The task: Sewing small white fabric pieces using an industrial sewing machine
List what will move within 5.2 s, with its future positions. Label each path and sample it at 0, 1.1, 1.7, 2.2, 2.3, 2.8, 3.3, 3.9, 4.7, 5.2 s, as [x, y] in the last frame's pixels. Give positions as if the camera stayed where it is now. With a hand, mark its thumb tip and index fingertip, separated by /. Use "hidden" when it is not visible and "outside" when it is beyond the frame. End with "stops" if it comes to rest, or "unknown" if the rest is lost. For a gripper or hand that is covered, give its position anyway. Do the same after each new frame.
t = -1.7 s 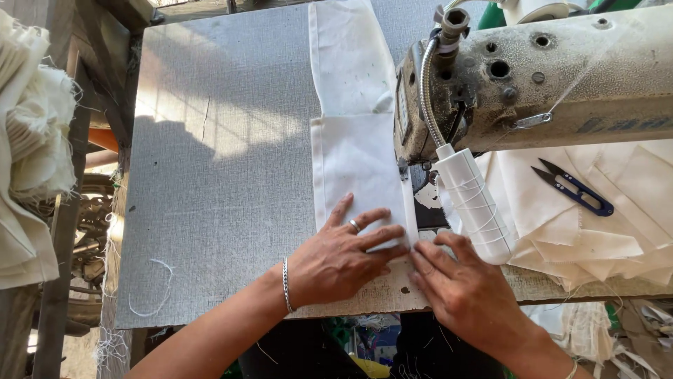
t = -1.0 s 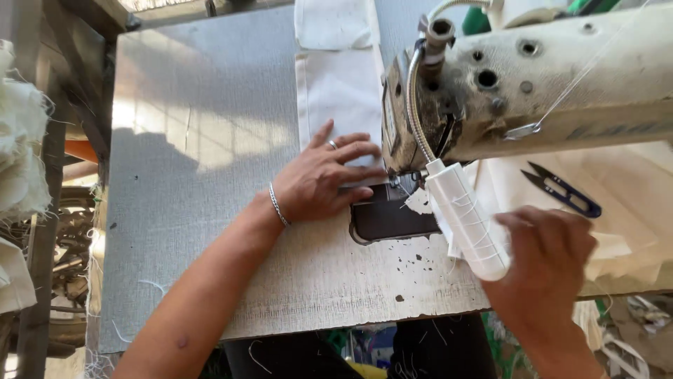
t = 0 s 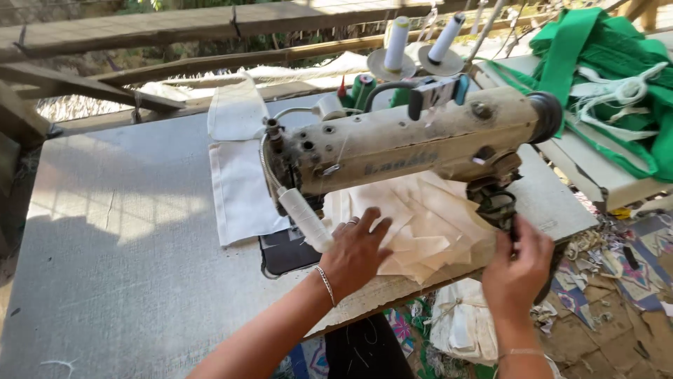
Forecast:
dark blue thread snips: [513, 232] [494, 167] hidden hidden hidden hidden hidden hidden hidden hidden
white fabric piece: [368, 226] [255, 325] [197, 319] [196, 322] [197, 322] [197, 321] [215, 297] [215, 302] [216, 301] [220, 300]
left hand: [391, 252]/[388, 224] [175, 327]/[165, 309] [223, 378]/[214, 374] [204, 369]/[213, 359] [208, 369]/[214, 363] [216, 365]/[220, 351] outside/[188, 354] [231, 365]/[242, 347] [244, 344]/[246, 336] [252, 338]/[244, 338]
right hand: [499, 232]/[511, 217] [476, 206]/[485, 201] [266, 342]/[263, 337] [270, 326]/[264, 322] [268, 326]/[267, 325] [270, 336]/[264, 324] [277, 328]/[268, 316] [285, 318]/[266, 318] [285, 336]/[281, 316] [299, 316]/[290, 308]

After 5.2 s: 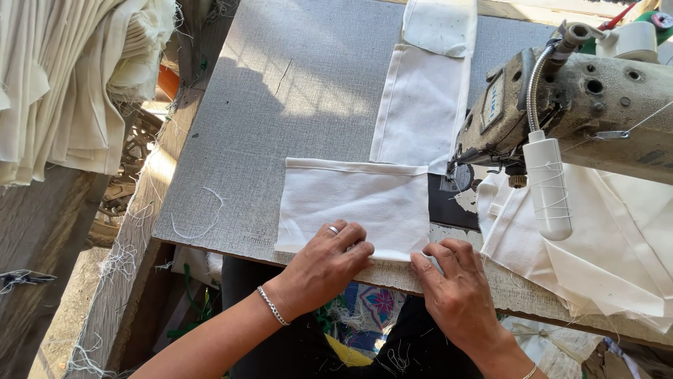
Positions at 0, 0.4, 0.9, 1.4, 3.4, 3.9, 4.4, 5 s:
white fabric piece: [354, 208] [356, 209] [345, 226] [372, 246] [407, 233] [402, 225] stops
left hand: [371, 260]/[365, 255] [354, 260]/[365, 250] [351, 265]/[364, 265] [409, 263]/[429, 232] [452, 230]/[450, 192] stops
right hand: [420, 265]/[416, 252] [417, 262]/[424, 254] [413, 254]/[433, 258] [450, 227]/[451, 217] [479, 260]/[482, 257] unknown

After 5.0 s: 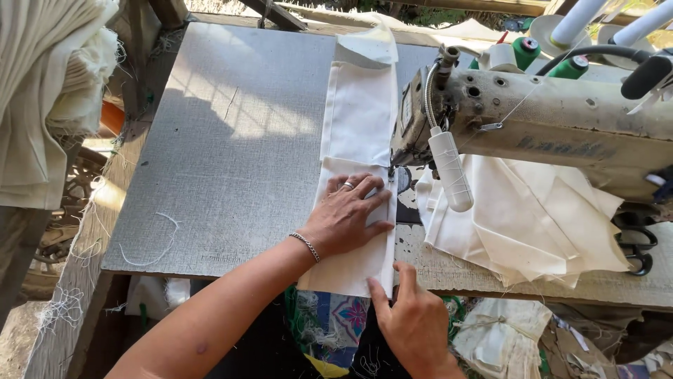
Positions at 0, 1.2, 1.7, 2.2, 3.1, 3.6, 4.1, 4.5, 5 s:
white fabric piece: [351, 227] [345, 226] [346, 228] [353, 227] [359, 207] [361, 153] [358, 126] stops
white fabric piece: hidden hidden hidden hidden hidden hidden [502, 217] [504, 221] [318, 286]
left hand: [392, 227]/[389, 193] [378, 294]/[387, 297] [384, 316]/[387, 327] [386, 259]/[398, 220] [363, 263]/[388, 253] [366, 207]/[388, 201] [366, 171]/[383, 164] [378, 216]/[391, 202] [267, 244]/[257, 244]
right hand: [371, 284]/[395, 267] [387, 310]/[379, 290] [388, 303]/[379, 287] [395, 302]/[382, 291] [394, 280]/[383, 267] [386, 228]/[389, 209] [463, 227]/[476, 219] [475, 261]/[471, 251] [351, 272]/[362, 253]

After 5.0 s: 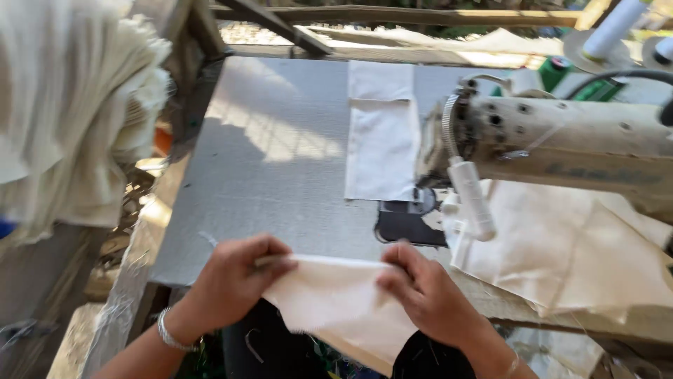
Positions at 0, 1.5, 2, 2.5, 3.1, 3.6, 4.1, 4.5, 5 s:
white fabric piece: [342, 305] [292, 241] [289, 242] [292, 237] [287, 242] [290, 243] [289, 254] [333, 281] [357, 284]
left hand: [295, 262]/[286, 263] [278, 295]/[276, 281] [297, 280]/[310, 276] [301, 283]/[310, 269] [309, 290]/[305, 271] [295, 284]/[305, 270] [315, 283]/[318, 286] [378, 287]/[381, 259] [401, 285]/[402, 252]
right hand: [375, 293]/[386, 274] [344, 268]/[329, 256] [344, 275]/[337, 266] [349, 267]/[346, 263] [350, 271]/[342, 266] [351, 269]/[359, 267] [356, 255]/[390, 251] [390, 263]/[391, 243] [407, 263]/[407, 238]

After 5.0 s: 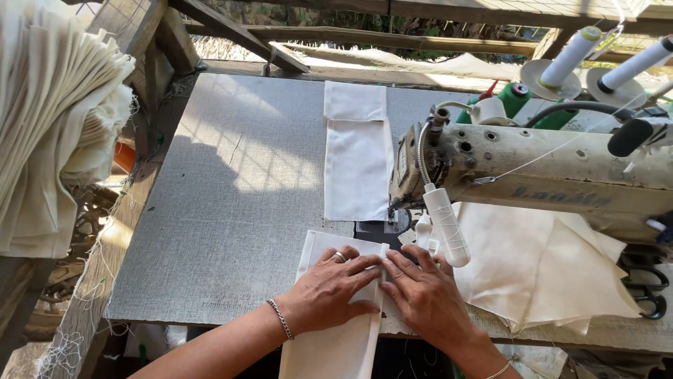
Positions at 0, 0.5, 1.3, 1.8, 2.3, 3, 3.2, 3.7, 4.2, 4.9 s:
white fabric piece: [334, 311] [355, 297] [357, 287] [358, 279] [355, 279] [353, 276] [354, 276] [360, 244] [359, 190] [355, 168]
left hand: [379, 309]/[379, 275] [394, 285]/[394, 251] [395, 273]/[397, 244] [396, 271]/[389, 243] [390, 301]/[400, 281] [360, 351]/[389, 341] [361, 366]/[390, 344] [370, 330]/[393, 304] [373, 268]/[390, 247] [366, 267]/[376, 253]
right hand: [384, 285]/[384, 259] [395, 261]/[395, 236] [396, 253]/[393, 230] [372, 339]/[400, 319] [392, 342]/[394, 334] [401, 364]/[391, 346] [404, 368]/[390, 349] [391, 320]/[394, 303] [389, 261]/[395, 240] [434, 280]/[444, 282]

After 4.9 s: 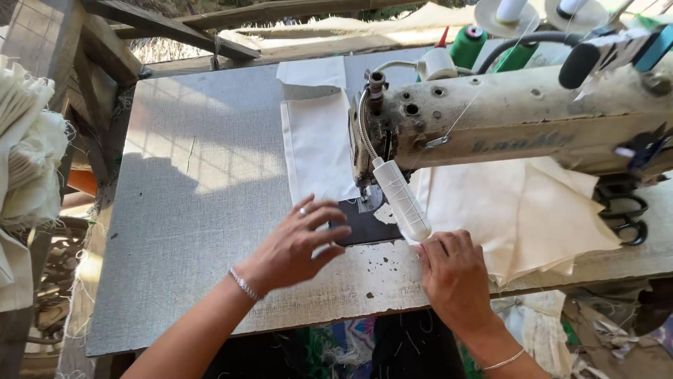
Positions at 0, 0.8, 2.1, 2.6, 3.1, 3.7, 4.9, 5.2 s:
white fabric piece: [473, 211] [318, 283] [292, 268] [291, 265] [296, 263] [303, 268] [328, 301] [317, 296]
left hand: [345, 249]/[352, 233] [230, 298]/[235, 282] [261, 325]/[262, 328] [326, 308]/[321, 301] [318, 310]/[320, 302] [277, 320]/[292, 306] [364, 295]/[370, 255] [345, 291]/[367, 259]
right hand: [417, 248]/[427, 247] [345, 324]/[319, 306] [347, 305]/[332, 285] [361, 293]/[343, 284] [354, 310]/[352, 297] [370, 308]/[373, 298] [371, 252]/[367, 242] [381, 243]/[368, 238]

